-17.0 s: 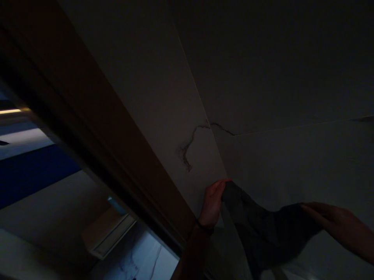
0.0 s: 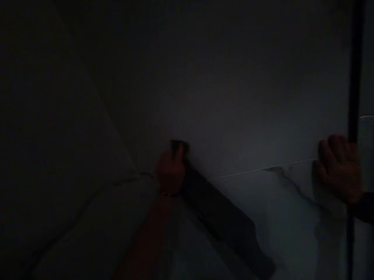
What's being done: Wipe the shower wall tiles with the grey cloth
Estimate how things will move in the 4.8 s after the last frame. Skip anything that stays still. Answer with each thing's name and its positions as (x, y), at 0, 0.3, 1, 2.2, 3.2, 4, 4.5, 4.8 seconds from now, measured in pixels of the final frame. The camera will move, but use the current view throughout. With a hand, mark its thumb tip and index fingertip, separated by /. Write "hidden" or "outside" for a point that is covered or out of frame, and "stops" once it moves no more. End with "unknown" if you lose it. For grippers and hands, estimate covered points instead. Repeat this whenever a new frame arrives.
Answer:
grey cloth: (219, 214) (194, 157) (282, 204) (283, 212) (291, 217) (227, 220) (229, 227) (162, 197)
left hand: (175, 152)/(179, 141) (182, 81)/(181, 76) (299, 158)/(296, 153) (263, 166)/(265, 159) (277, 167)/(278, 159) (249, 166)/(244, 154) (197, 168)/(201, 158) (133, 134)/(131, 127)
right hand: (312, 159)/(317, 141) (311, 158)/(323, 141) (315, 161)/(325, 143) (323, 164)/(329, 145) (324, 164)/(330, 147) (326, 168)/(329, 150) unknown

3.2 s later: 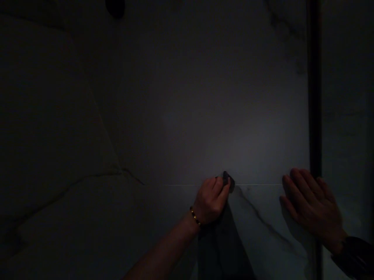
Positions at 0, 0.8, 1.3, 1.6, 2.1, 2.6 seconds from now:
grey cloth: (221, 243) (169, 231) (173, 237) (134, 195) (220, 232) outside
left hand: (230, 189)/(233, 181) (207, 183)/(206, 169) (163, 176)/(169, 167) (117, 140)/(119, 133) (283, 224)/(294, 211) outside

